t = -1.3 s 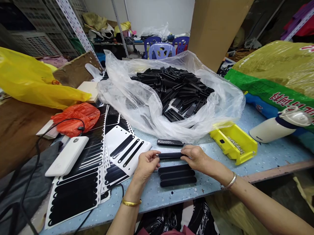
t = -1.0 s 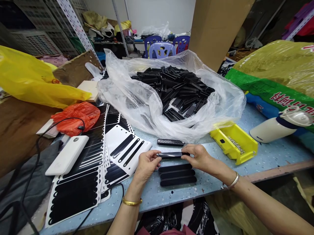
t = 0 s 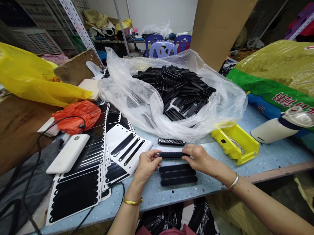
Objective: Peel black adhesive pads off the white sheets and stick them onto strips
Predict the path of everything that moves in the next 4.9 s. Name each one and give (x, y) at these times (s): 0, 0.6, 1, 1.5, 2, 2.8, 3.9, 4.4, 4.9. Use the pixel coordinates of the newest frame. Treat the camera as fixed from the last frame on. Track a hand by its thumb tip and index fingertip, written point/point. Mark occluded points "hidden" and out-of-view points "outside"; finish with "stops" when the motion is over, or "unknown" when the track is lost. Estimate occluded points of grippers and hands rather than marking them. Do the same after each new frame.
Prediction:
left hand: (163, 157)/(163, 152) (163, 155)/(163, 152) (163, 150)/(163, 154) stops

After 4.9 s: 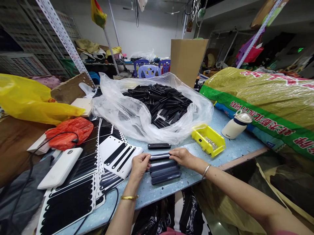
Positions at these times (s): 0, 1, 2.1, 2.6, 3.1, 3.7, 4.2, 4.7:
black plastic strip: (160, 158) (167, 154) (169, 155) stops
black adhesive pad: (160, 156) (168, 153) (170, 153) stops
left hand: (153, 153)/(152, 157) (166, 156)/(167, 154) (166, 155)/(170, 153) (167, 156)/(170, 153) (169, 157)/(171, 154) (169, 157)/(172, 155) (169, 158)/(173, 155) (172, 158)/(173, 155)
right hand: (169, 157)/(168, 156) (186, 155)/(187, 157) (177, 157)/(176, 161) (177, 155)/(175, 159) (181, 155)/(178, 156) (178, 152)/(177, 157) (178, 153)/(176, 155) (176, 154)/(175, 155)

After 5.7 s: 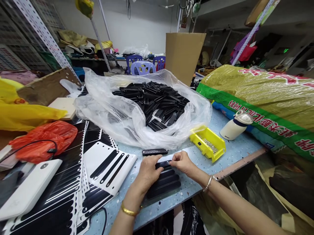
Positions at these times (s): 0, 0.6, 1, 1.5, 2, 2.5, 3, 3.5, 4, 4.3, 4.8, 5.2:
left hand: (160, 167)/(163, 157) (149, 166)/(150, 165) (149, 166)/(152, 168) (149, 167)/(152, 168) (149, 167)/(152, 169) (149, 167)/(152, 169) (149, 167)/(152, 170) (149, 168)/(152, 170) (153, 167)/(151, 164) (163, 166)/(162, 165) stops

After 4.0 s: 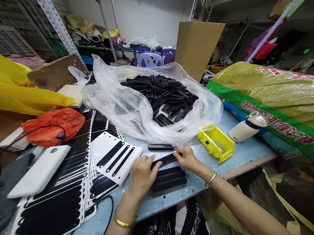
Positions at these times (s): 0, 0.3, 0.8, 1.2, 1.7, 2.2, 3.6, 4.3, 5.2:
black plastic strip: (166, 161) (170, 159) (171, 159) (171, 158) (171, 159) (172, 159) (159, 163) (159, 165) (164, 168)
black adhesive pad: (165, 159) (170, 157) (171, 157) (171, 157) (171, 157) (172, 158) (159, 162) (159, 165) (164, 167)
left hand: (159, 162)/(157, 158) (168, 162)/(167, 161) (168, 162)/(168, 163) (168, 162)/(168, 163) (168, 162)/(168, 163) (168, 162)/(168, 162) (153, 158)/(156, 159) (153, 157)/(155, 160) (151, 164)/(154, 167)
right hand: (175, 153)/(180, 158) (176, 153)/(180, 159) (176, 153)/(181, 158) (176, 153)/(181, 158) (174, 154)/(180, 156) (177, 148)/(178, 152) (162, 158)/(168, 159) (158, 155)/(163, 160) (180, 154)/(186, 164)

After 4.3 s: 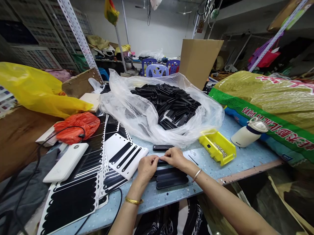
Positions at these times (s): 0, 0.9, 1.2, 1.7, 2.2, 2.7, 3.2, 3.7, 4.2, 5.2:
black adhesive pad: (162, 162) (167, 164) (167, 164) (168, 166) stops
white backing sheet with pads: (128, 158) (128, 158) (128, 158) (128, 158) (128, 158) (131, 161) (133, 165) (128, 166) (126, 168) (128, 179)
black adhesive pad: (121, 152) (121, 152) (121, 152) (121, 152) (121, 152) (121, 152) (123, 156) (120, 156) (120, 157) (127, 159)
left hand: (157, 156)/(159, 160) (155, 162)/(158, 165) (149, 165)/(151, 158) (153, 171)/(153, 161) (149, 175)/(148, 161) (127, 178)/(134, 168) (121, 179)/(116, 165) (107, 169)/(111, 171) (108, 169)/(110, 173) (126, 168)/(130, 172)
right hand: (162, 155)/(167, 160) (182, 155)/(188, 164) unknown

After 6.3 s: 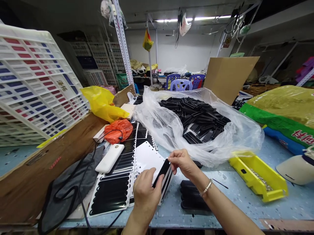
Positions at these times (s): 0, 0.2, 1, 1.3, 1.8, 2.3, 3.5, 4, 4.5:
perforated black plastic strip: (197, 164) (197, 164) (197, 164) (197, 164) (197, 164) (197, 164) (190, 168) stops
white backing sheet with pads: (165, 179) (166, 178) (156, 196) (155, 178) (155, 175) stops
black adhesive pad: (162, 172) (162, 170) (160, 179) (146, 167) (152, 164) (197, 186) (204, 160) (191, 167) (189, 167)
left hand: (162, 176)/(158, 174) (163, 181)/(161, 184) (160, 170)/(161, 179) (137, 173)/(138, 178) (136, 179)/(140, 181) (181, 184)/(188, 180) (179, 171)/(181, 173) (178, 171)/(181, 169) (179, 171)/(181, 168)
right hand: (168, 159)/(170, 162) (166, 159)/(169, 162) (158, 170)/(160, 174) (162, 156)/(164, 158) (165, 146)/(165, 152) (209, 196)/(209, 200) (203, 158)/(203, 162) (202, 170)/(199, 168) (199, 171)/(196, 170)

